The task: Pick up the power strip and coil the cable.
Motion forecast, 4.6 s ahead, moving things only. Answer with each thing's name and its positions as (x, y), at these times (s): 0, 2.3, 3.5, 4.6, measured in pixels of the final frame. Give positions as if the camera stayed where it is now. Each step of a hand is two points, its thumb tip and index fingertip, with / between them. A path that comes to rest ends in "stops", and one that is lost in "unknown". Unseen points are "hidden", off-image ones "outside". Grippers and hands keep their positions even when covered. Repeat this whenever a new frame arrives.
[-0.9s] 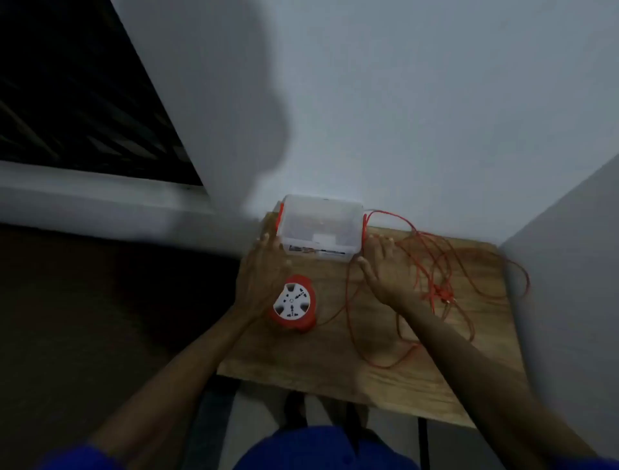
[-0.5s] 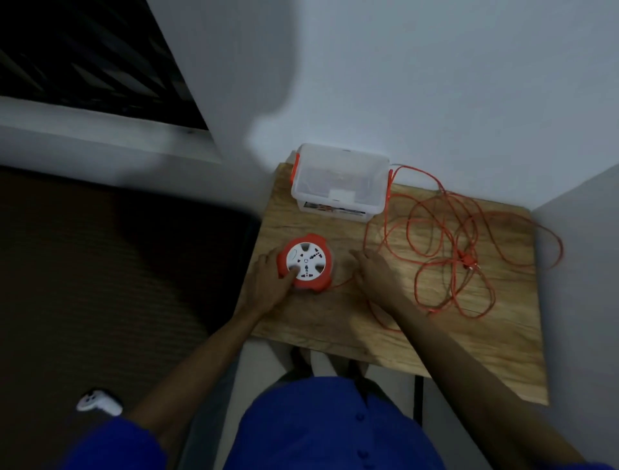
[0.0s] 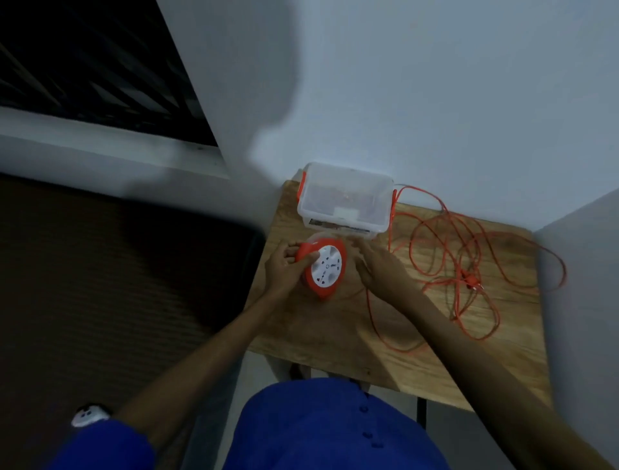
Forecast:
orange and white power strip reel with cable: (324, 266) (462, 86) (445, 91) (449, 76)
left hand: (318, 254)/(303, 246) (475, 37)/(484, 42) (439, 45)/(467, 66) (481, 44)/(476, 86)
right hand: (355, 256)/(349, 237) (457, 48)/(431, 142) (430, 79)/(422, 137) (442, 67)/(431, 128)

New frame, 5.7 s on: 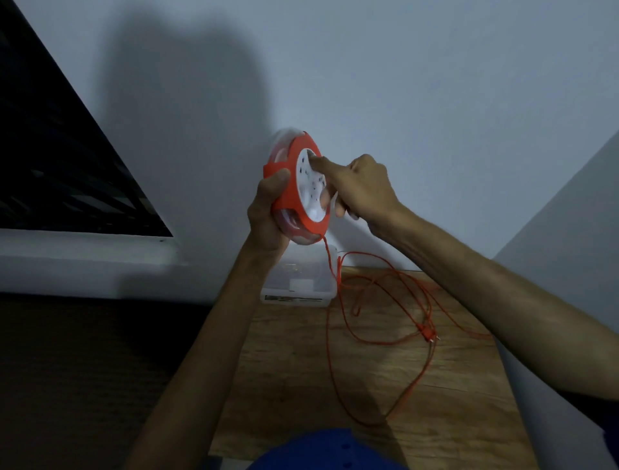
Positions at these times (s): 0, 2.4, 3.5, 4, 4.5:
orange and white power strip reel with cable: (299, 187) (307, 189) (329, 158) (314, 159) (311, 162)
left hand: (303, 164)/(323, 169) (323, 173)/(336, 176) (363, 157)/(366, 164) unknown
right hand: (315, 154)/(324, 202) (330, 170)/(328, 215) (354, 144)/(352, 190) (335, 181)/(317, 132) (331, 139)/(337, 187)

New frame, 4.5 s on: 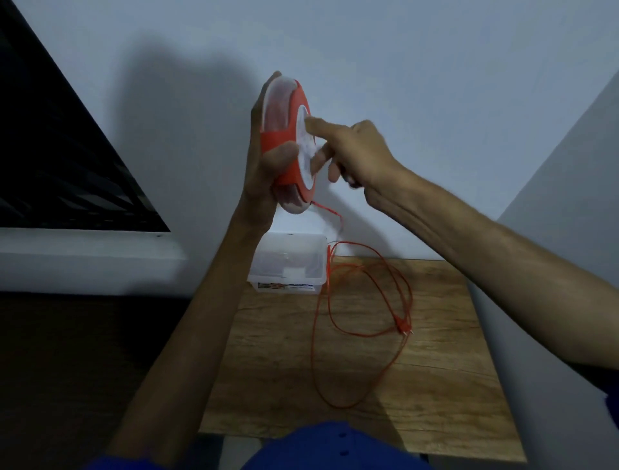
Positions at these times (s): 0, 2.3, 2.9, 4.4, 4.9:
orange and white power strip reel with cable: (289, 144) (282, 148) (279, 160) (295, 164) (286, 154)
left hand: (283, 143)/(296, 141) (283, 122)/(323, 144) (262, 131)/(308, 131) (287, 138)/(318, 142) (266, 122)/(311, 129)
right hand: (307, 122)/(315, 167) (306, 133)/(310, 174) (296, 174)/(282, 141) (300, 131)/(321, 174) (301, 157)/(281, 128)

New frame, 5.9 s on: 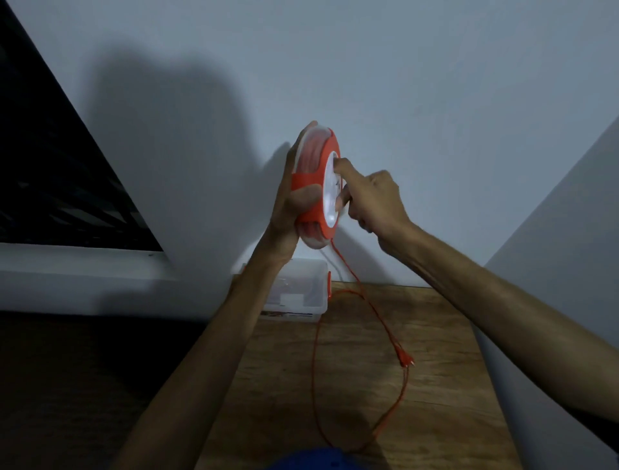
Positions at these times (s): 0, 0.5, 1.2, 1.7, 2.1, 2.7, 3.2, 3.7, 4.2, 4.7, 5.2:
orange and white power strip reel with cable: (317, 186) (303, 188) (316, 182) (308, 190) (309, 206) (312, 220) (322, 202) (313, 199) (325, 201) (321, 193) (314, 204)
left hand: (332, 187)/(318, 164) (304, 161)/(325, 162) (329, 174)/(317, 160) (307, 163)/(338, 164) (291, 170)/(333, 178) (302, 184)/(334, 189) (334, 175)/(350, 187) (304, 165)/(340, 175) (327, 177)/(344, 173) (335, 177)/(357, 191) (300, 177)/(330, 176)
right hand: (336, 161)/(340, 210) (323, 203)/(314, 162) (335, 159)/(340, 202) (330, 207)/(316, 171) (335, 218)/(305, 200) (331, 233)/(306, 210) (331, 168)/(342, 207) (341, 206)/(320, 177) (326, 194)/(333, 169) (343, 179)/(340, 220) (332, 220)/(318, 186)

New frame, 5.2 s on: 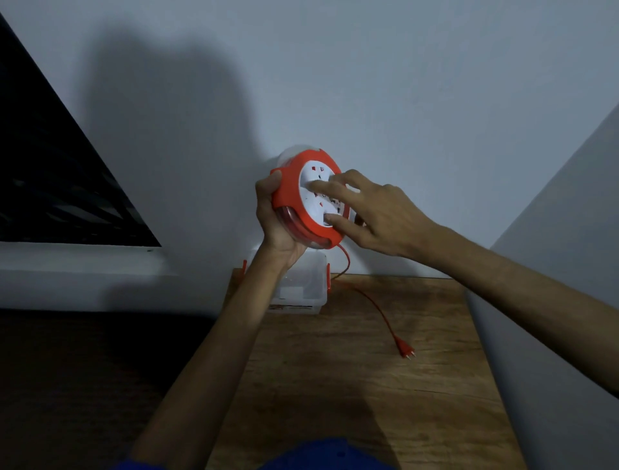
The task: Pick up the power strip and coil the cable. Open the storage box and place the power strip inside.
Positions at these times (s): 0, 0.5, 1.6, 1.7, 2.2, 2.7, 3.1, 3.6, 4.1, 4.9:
orange and white power strip reel with cable: (309, 198) (319, 196) (322, 206) (323, 202) (325, 206) (313, 205) (309, 211) (314, 214) (350, 296) (346, 290)
clear plastic box lid: (301, 278) (301, 278) (301, 278) (301, 278) (301, 278) (301, 278) (301, 278) (301, 278) (301, 278) (282, 266)
clear plastic storage box with orange latches: (300, 287) (300, 287) (300, 287) (300, 287) (300, 287) (300, 287) (300, 287) (300, 287) (300, 287) (282, 271)
left hand: (293, 170)/(326, 169) (318, 182)/(336, 168) (313, 179)/(339, 174) (321, 180)/(336, 173) (329, 190)/(337, 189) (306, 184)/(324, 182) (300, 186)/(324, 188) (327, 205)/(328, 205) (263, 265)/(264, 264) (243, 272)/(244, 278)
right hand: (328, 214)/(313, 178) (321, 172)/(333, 185) (329, 210)/(327, 174) (325, 190)/(332, 182) (348, 195)/(342, 222) (326, 216)/(323, 181) (326, 226)/(310, 196) (323, 207)/(322, 215) (347, 304)/(345, 280) (320, 272)/(324, 272)

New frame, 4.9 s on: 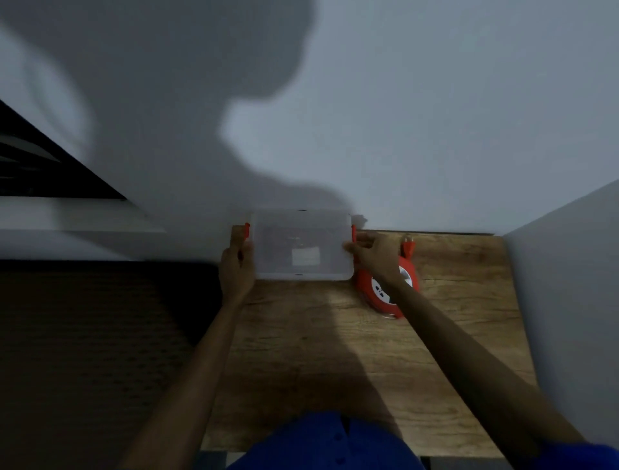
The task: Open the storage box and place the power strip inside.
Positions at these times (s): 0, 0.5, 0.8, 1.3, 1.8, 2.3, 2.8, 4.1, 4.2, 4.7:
orange and white power strip reel with cable: (389, 286) (389, 286) (389, 286) (389, 286) (384, 302) (324, 231) (290, 254) (292, 249) stops
clear plastic box lid: (301, 245) (302, 244) (303, 241) (280, 245) (234, 225) (239, 220) (236, 225) (307, 253) (306, 251) (294, 242)
left hand: (246, 240)/(246, 242) (234, 241)/(239, 243) (234, 240)/(242, 242) (226, 243)/(235, 257) (198, 247)/(218, 250) (212, 250)/(234, 254) (222, 254)/(245, 251) (258, 233)/(255, 232) (255, 234)/(252, 233) (248, 229)/(268, 238)

